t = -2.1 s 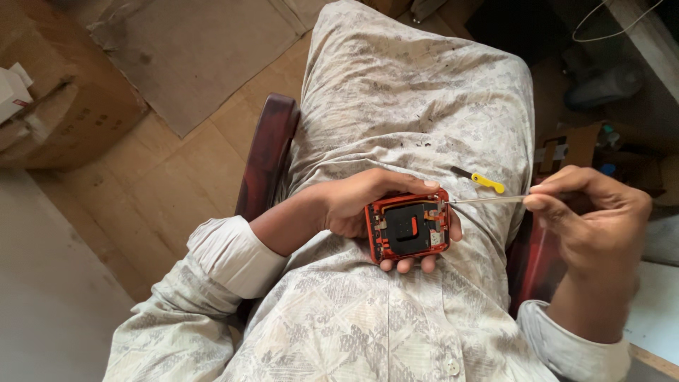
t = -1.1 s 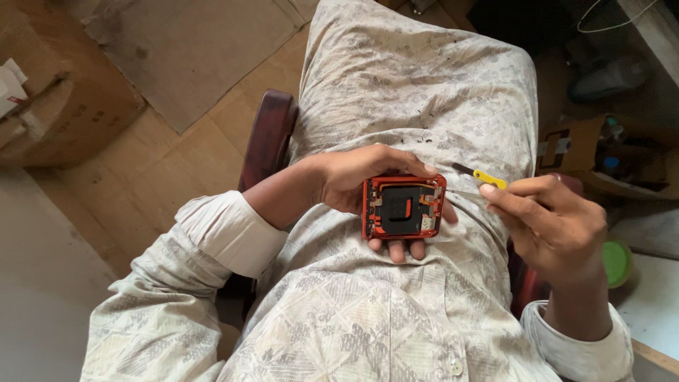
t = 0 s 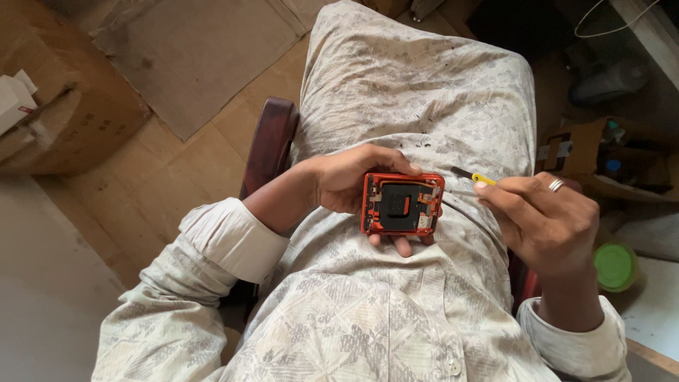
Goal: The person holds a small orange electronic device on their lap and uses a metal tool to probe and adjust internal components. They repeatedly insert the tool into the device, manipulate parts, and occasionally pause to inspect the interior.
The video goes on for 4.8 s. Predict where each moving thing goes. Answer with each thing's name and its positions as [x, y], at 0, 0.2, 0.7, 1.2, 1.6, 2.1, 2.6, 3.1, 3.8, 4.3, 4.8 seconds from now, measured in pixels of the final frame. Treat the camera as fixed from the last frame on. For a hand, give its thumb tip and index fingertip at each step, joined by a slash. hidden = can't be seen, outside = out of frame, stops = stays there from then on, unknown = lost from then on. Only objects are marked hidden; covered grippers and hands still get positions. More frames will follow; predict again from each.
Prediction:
small orange electronic device: [401, 204] [399, 200] [393, 192] stops
metal tweezers: [477, 195] [474, 193] [466, 203] [463, 202] [463, 201] [461, 201] [456, 203] stops
left hand: [410, 167]/[430, 205] [401, 164]/[431, 201] [391, 156]/[425, 190] [392, 156]/[422, 193] [392, 156]/[423, 193] [390, 154]/[420, 191] [391, 156]/[421, 196] [390, 157]/[418, 193] stops
right hand: [478, 196]/[483, 188] [478, 193]/[473, 177] [466, 193]/[470, 184] [464, 192]/[458, 178] [459, 197]/[467, 184] [456, 194]/[464, 182] [451, 205]/[463, 187] [463, 196]/[456, 185] [457, 200]/[454, 191] [468, 198]/[453, 189] [456, 200]/[454, 189]

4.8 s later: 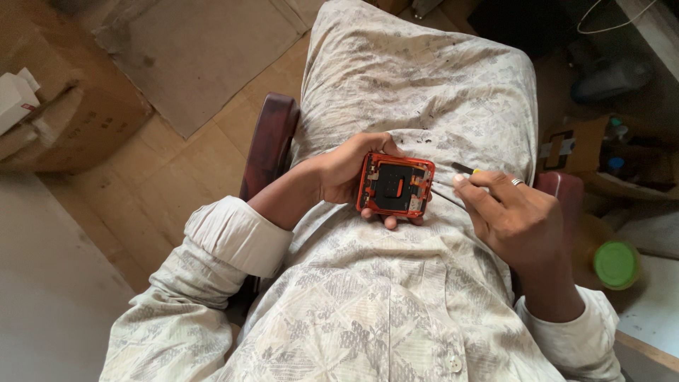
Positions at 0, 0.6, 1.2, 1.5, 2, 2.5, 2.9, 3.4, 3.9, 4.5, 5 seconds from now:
right hand: [463, 193]/[460, 182] [459, 194]/[466, 187] [455, 193]/[461, 179] [469, 190]/[458, 172] [476, 187]/[461, 176] [472, 189]/[461, 179] [475, 182]/[458, 175] [462, 185]/[458, 179] [452, 190]/[463, 184] [454, 190]/[462, 183] [462, 189]/[458, 180]

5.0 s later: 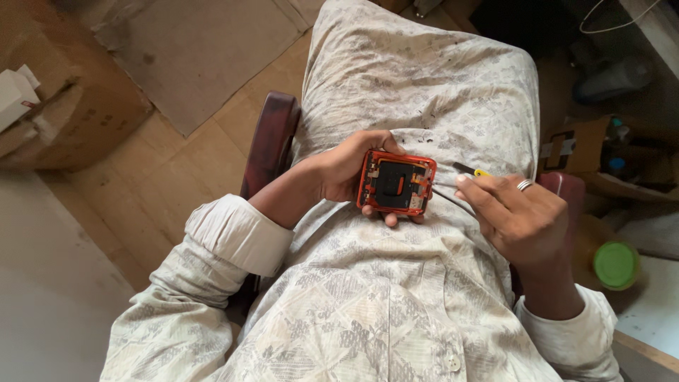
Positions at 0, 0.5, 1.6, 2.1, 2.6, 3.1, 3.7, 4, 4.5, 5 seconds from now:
metal tweezers: [462, 196] [460, 194] [460, 194] [447, 195] [456, 194] [454, 194] stops
left hand: [397, 148]/[424, 187] [395, 147]/[421, 183] [395, 147]/[418, 182] [393, 145]/[418, 182] [395, 146]/[422, 181] [395, 148]/[434, 176] [393, 148]/[422, 181] stops
right hand: [468, 192]/[465, 183] [466, 191]/[464, 182] [470, 187]/[462, 184] [447, 197]/[460, 190] [460, 193]/[459, 183] [460, 196]/[458, 186] [456, 195]/[453, 191] stops

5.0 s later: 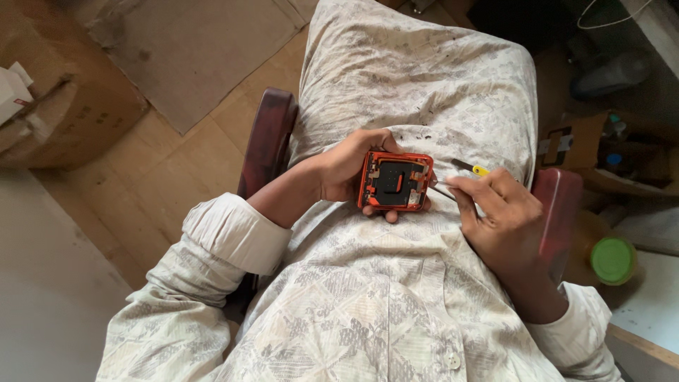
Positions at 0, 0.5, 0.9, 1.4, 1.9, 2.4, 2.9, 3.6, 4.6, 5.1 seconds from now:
left hand: [396, 147]/[429, 180] [394, 146]/[424, 182] [394, 146]/[427, 180] [393, 147]/[424, 182] [393, 144]/[423, 177] [394, 145]/[423, 177] [393, 146]/[427, 176] [392, 143]/[435, 170] stops

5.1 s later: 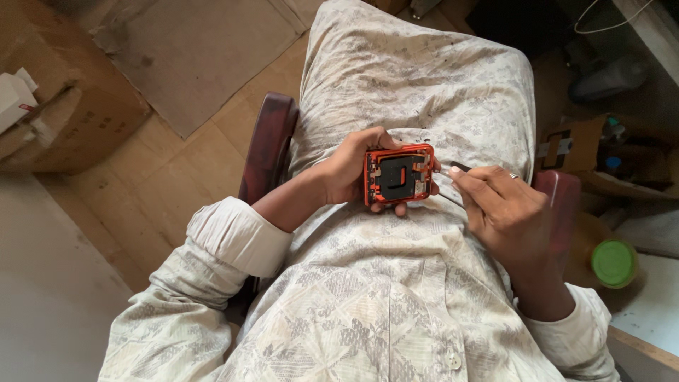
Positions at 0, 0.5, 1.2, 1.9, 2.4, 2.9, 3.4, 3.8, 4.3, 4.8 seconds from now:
small orange electronic device: [399, 174] [400, 176] [400, 174] [399, 174] [400, 170] [395, 145] [397, 140] [398, 144] [400, 146] [399, 154]
metal tweezers: [458, 192] [458, 191] [458, 192] [460, 192] [456, 186] [453, 154] [453, 154] [455, 159] [459, 160] [467, 171]
left hand: [394, 143]/[439, 165] [395, 146]/[440, 168] [397, 143]/[439, 166] [397, 144]/[440, 168] [395, 138]/[439, 163] [388, 113]/[427, 125] [391, 109]/[433, 129] [393, 112]/[436, 132] [395, 115]/[439, 137] [392, 124]/[439, 141]
right hand: [457, 184]/[453, 171] [454, 183]/[462, 171] [453, 184]/[460, 173] [459, 183]/[462, 176] [453, 179]/[460, 173] [468, 144]/[452, 131] [461, 147]/[451, 129] [457, 153]/[458, 136] [460, 154]/[459, 139] [458, 163]/[466, 158]

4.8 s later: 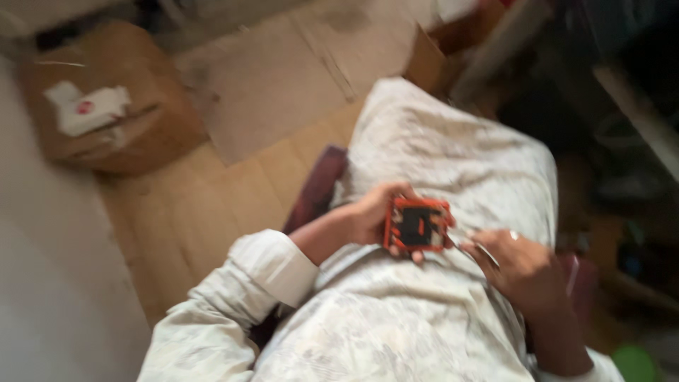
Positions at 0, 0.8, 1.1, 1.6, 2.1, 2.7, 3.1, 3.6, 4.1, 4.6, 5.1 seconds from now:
small orange electronic device: [417, 224] [411, 232] stops
metal tweezers: [475, 250] [468, 254] [465, 255] [466, 255] [466, 255] [465, 255] [464, 255] [456, 255] [459, 253] [450, 253] [454, 250]
left hand: [415, 197]/[453, 219] [411, 204]/[449, 230] [412, 204]/[449, 231] [411, 205]/[446, 231] [409, 204]/[447, 231] [407, 204]/[446, 228] [408, 204]/[446, 230] [407, 202]/[445, 226] [408, 203]/[446, 230] [409, 206]/[442, 234] [409, 203]/[445, 229]
right hand: [468, 242]/[476, 239] [468, 248]/[466, 237] [463, 247]/[471, 244] [466, 249]/[467, 241] [466, 249]/[469, 243] [468, 249]/[467, 241] [461, 248]/[470, 245] [454, 255]/[468, 253] [463, 251]/[466, 247] [456, 264]/[455, 257] [455, 253]/[458, 244]

